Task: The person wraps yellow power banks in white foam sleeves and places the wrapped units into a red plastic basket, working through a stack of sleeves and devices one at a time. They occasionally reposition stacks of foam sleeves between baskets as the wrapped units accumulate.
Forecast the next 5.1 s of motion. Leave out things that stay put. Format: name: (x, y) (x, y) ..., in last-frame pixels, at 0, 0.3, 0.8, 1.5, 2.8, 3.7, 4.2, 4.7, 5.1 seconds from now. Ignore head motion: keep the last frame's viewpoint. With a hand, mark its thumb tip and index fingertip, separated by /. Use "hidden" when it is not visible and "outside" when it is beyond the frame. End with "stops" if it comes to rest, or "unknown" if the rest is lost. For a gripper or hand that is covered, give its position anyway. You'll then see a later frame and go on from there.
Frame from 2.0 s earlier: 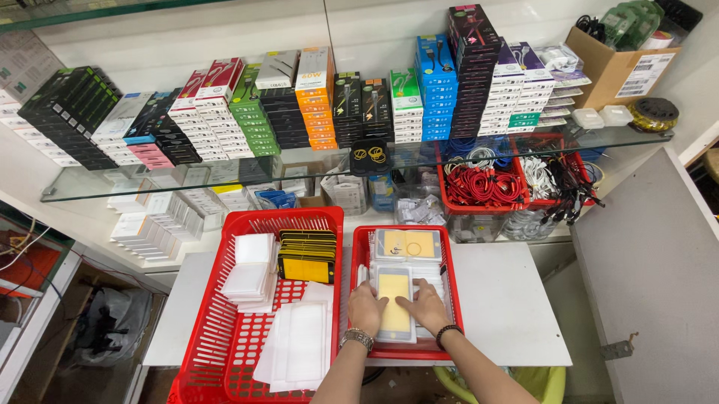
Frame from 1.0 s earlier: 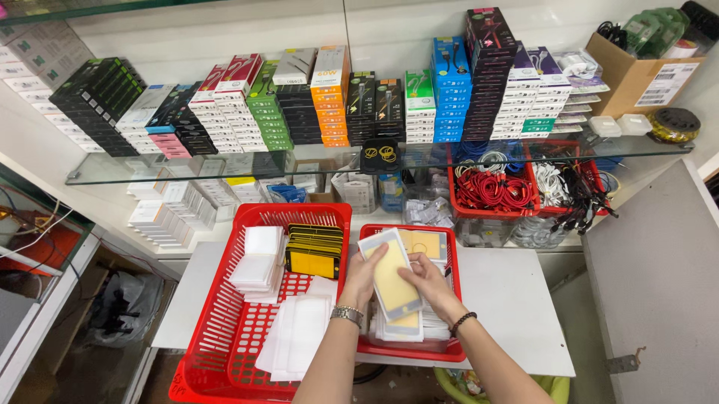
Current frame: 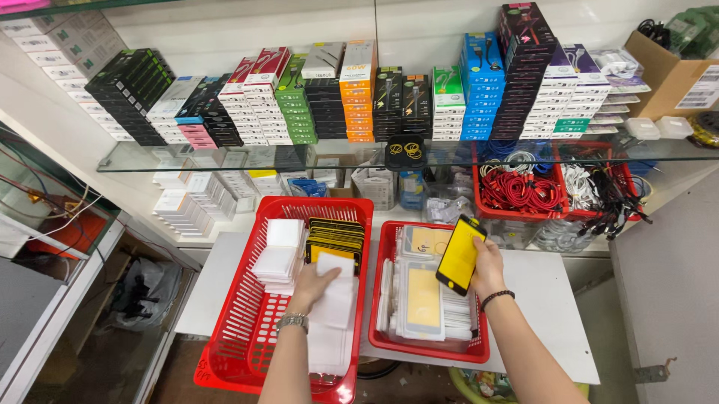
yellow and black screen protector: (461, 255) (454, 299) (465, 312) (465, 312) (465, 312) hidden hidden hidden hidden
white foam sleeve: (333, 290) (324, 326) (328, 322) (328, 322) (328, 322) hidden hidden hidden hidden
yellow and black screen protector: (422, 299) (422, 299) (422, 299) (436, 291) (429, 235) (461, 299) stops
white foam sleeve: (422, 299) (422, 299) (422, 299) (435, 291) (426, 245) (340, 280) (331, 310) stops
yellow and black screen protector: hidden hidden hidden hidden (422, 301) (422, 301) (422, 301) (417, 298) (405, 291)
white foam sleeve: hidden hidden hidden hidden (422, 301) (422, 301) (422, 301) (417, 298) (405, 291)
left hand: (343, 267)/(335, 264) (327, 306)/(300, 290) (396, 268)/(392, 258) (417, 280)/(408, 267) (425, 242)/(426, 242) (337, 271)/(326, 258) (367, 274)/(364, 259) (416, 302)/(396, 290) (404, 286)/(406, 266)
right hand: (477, 231)/(475, 228) (469, 281)/(487, 260) (422, 295)/(445, 288) (433, 293)/(453, 274) (433, 270)/(425, 267) (461, 286)/(473, 259) (418, 290)/(441, 276) (415, 290)/(438, 273) (415, 289)/(412, 259)

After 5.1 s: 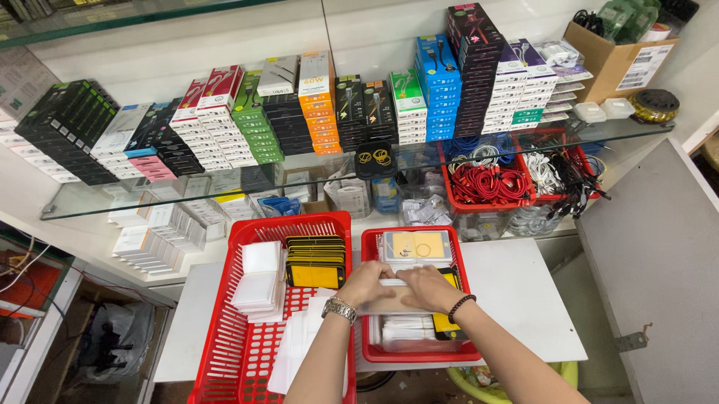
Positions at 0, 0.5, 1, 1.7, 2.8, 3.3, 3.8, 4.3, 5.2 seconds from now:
yellow and black screen protector: (393, 299) (402, 292) (404, 265) (463, 235) (443, 303) (443, 303) (443, 303) hidden hidden
white foam sleeve: (393, 299) (402, 292) (405, 271) (396, 306) (309, 339) (309, 339) (309, 339) hidden hidden
yellow and black screen protector: hidden hidden (401, 322) hidden (397, 296) (393, 273) (416, 268) (444, 300) (439, 312)
white foam sleeve: hidden hidden (401, 322) hidden (397, 295) (391, 270) (410, 296) (333, 313) (305, 352)
yellow and black screen protector: hidden hidden hidden hidden hidden (404, 318) (404, 318) (404, 318) (392, 297)
white foam sleeve: hidden hidden hidden hidden hidden (404, 318) (404, 318) (404, 318) (393, 297)
left hand: (392, 294)/(391, 273) (387, 275)/(365, 259) (405, 254)/(406, 253) (404, 288)/(401, 288) (364, 273)/(349, 255) (389, 248)/(391, 247) (424, 275)/(423, 268) (333, 291)/(333, 280) (370, 271)/(342, 254)
right hand: (403, 295)/(396, 265) (405, 288)/(410, 281) (411, 283)/(403, 277) (479, 213)/(478, 209) (402, 298)/(417, 285) (399, 291)/(392, 282) (429, 233)/(422, 232) (433, 279)/(434, 260) (404, 285)/(407, 276)

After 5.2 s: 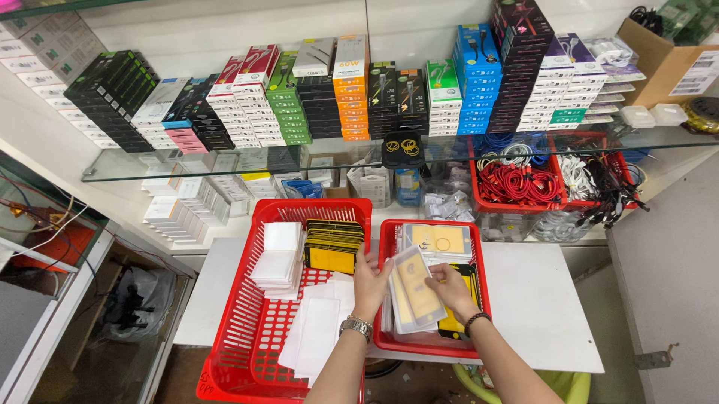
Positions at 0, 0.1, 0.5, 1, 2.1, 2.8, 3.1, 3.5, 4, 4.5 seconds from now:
yellow and black screen protector: (417, 286) (409, 281) (430, 248) (482, 227) (458, 306) (458, 306) (458, 306) (458, 306) hidden hidden
white foam sleeve: (417, 286) (409, 280) (428, 257) (420, 301) (315, 330) (315, 330) (315, 330) (315, 330) hidden hidden
yellow and black screen protector: hidden hidden (416, 311) hidden (419, 283) (420, 259) (424, 274) (470, 278) (451, 302) (442, 313)
white foam sleeve: hidden hidden (416, 311) hidden (419, 283) (420, 266) (420, 282) (381, 288) (328, 325) (330, 328)
yellow and black screen protector: hidden hidden hidden hidden hidden (417, 302) (417, 302) (417, 302) (417, 302) (409, 290)
white foam sleeve: hidden hidden hidden hidden hidden (417, 302) (417, 302) (417, 302) (417, 302) (409, 290)
left hand: (390, 261)/(364, 241) (401, 254)/(394, 247) (423, 241)/(426, 240) (432, 287)/(431, 280) (366, 266)/(353, 249) (421, 248)/(424, 248) (433, 264)/(432, 263) (388, 262)/(387, 262) (334, 303)/(297, 284) (385, 273)/(363, 250)
right hand: (423, 278)/(426, 269) (418, 273)/(418, 266) (426, 267)/(418, 260) (493, 203)/(489, 202) (413, 286)/(430, 272) (425, 275)/(418, 265) (439, 243)/(433, 244) (467, 238)/(471, 229) (415, 281)/(430, 272) (411, 285)/(426, 276)

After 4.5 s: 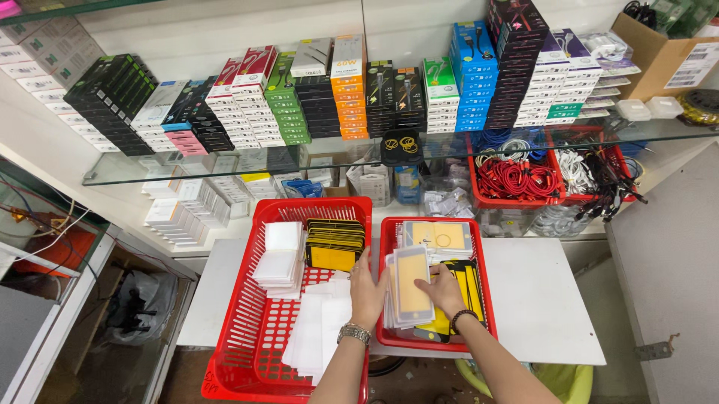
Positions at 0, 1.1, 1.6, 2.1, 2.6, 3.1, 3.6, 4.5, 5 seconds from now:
yellow and black screen protector: (412, 284) (431, 258) (458, 254) (450, 300) (459, 293) (459, 293) (459, 293) hidden hidden
white foam sleeve: (412, 284) (429, 264) (384, 278) (325, 325) stops
yellow and black screen protector: hidden (415, 296) (415, 296) (415, 296) (403, 284) (412, 289) (415, 262) (436, 267) (446, 260)
white foam sleeve: hidden (415, 296) (415, 296) (415, 296) (403, 284) (412, 289) (415, 261) (436, 267) (446, 260)
yellow and black screen protector: hidden hidden hidden hidden hidden hidden hidden (407, 268) (415, 282)
white foam sleeve: hidden hidden hidden hidden hidden hidden hidden (407, 268) (415, 282)
left hand: (387, 270)/(365, 247) (429, 249)/(426, 253) (384, 261)/(379, 267) (327, 307)/(299, 296) (383, 261)/(374, 248) (401, 257)/(372, 244) (405, 237)/(409, 237) (388, 248)/(395, 260) (414, 242)/(414, 239)
right hand: (413, 281)/(428, 273) (452, 238)/(445, 233) (472, 222)/(476, 213) (434, 274)/(441, 263) (405, 279)/(417, 272) (407, 285)/(424, 270) (417, 281)/(410, 276) (445, 253)/(444, 254) (456, 248)/(453, 249)

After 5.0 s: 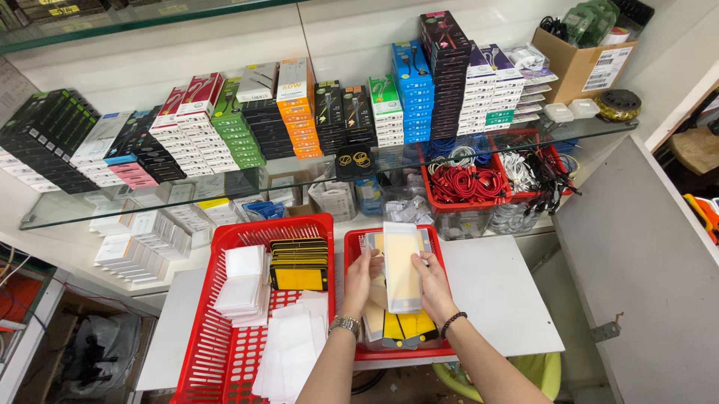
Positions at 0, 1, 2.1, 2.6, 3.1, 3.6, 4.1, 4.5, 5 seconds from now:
yellow and black screen protector: (402, 267) (374, 265) (410, 306) (410, 306) (410, 306) (410, 306) hidden hidden hidden
white foam sleeve: (402, 267) (376, 275) (288, 340) (288, 340) (288, 340) (288, 340) hidden hidden hidden
yellow and black screen protector: (376, 292) (370, 312) (370, 312) (369, 300) (367, 258) (397, 239) (415, 301) (423, 302) (423, 302)
white foam sleeve: (376, 292) (370, 312) (370, 312) (369, 300) (369, 269) (382, 291) (290, 316) (293, 334) (280, 332)
left hand: (375, 252)/(376, 249) (377, 255)/(382, 253) (317, 284)/(307, 267) (368, 289)/(347, 275) (370, 251)/(373, 250) (394, 277)/(395, 273) (295, 295)/(274, 293) (295, 329)/(269, 302) (364, 284)/(347, 264)
right hand: (414, 254)/(413, 255) (386, 276)/(379, 267) (389, 286)/(393, 279) (374, 288)/(381, 283) (378, 283)/(370, 274) (419, 214)/(412, 210) (416, 280)/(412, 267) (386, 305)/(381, 279) (367, 298)/(384, 274)

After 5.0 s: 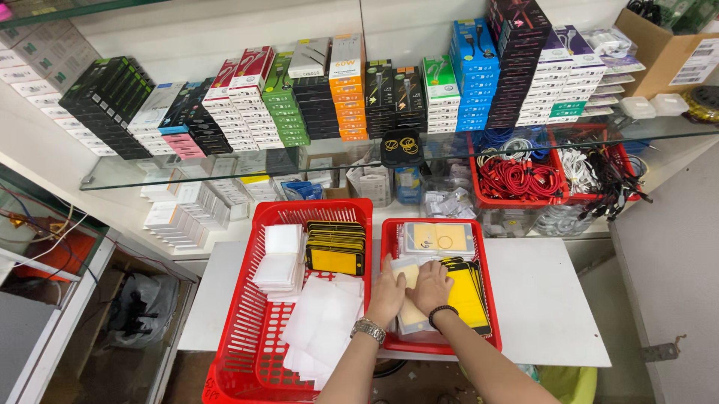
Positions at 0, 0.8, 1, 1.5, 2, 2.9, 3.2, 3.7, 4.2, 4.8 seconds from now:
yellow and black screen protector: (409, 294) (430, 255) (444, 267) (469, 293) (458, 298) (481, 291) (466, 262) hidden hidden hidden
white foam sleeve: (409, 294) (425, 267) (433, 282) (356, 286) (345, 315) (332, 314) stops
stack of yellow and black screen protectors: hidden hidden hidden (451, 299) (451, 299) (459, 293) (441, 263) (437, 257) (435, 256) (425, 263)
left hand: (402, 275)/(386, 253) (420, 243)/(423, 242) (436, 257)/(436, 255) (356, 254)/(336, 255) (337, 281)/(309, 266) (462, 284)/(456, 275) (440, 264)/(434, 245) (438, 265)/(422, 234) (437, 260)/(430, 247) (428, 231)/(404, 220)
right hand: (404, 289)/(423, 267) (429, 257)/(424, 249) (441, 234)/(433, 232) (461, 258)/(473, 247) (455, 274)/(462, 259) (467, 279)/(482, 253) (448, 261)/(451, 243) (455, 244)/(444, 236) (446, 255)/(447, 240) (423, 286)/(419, 275)

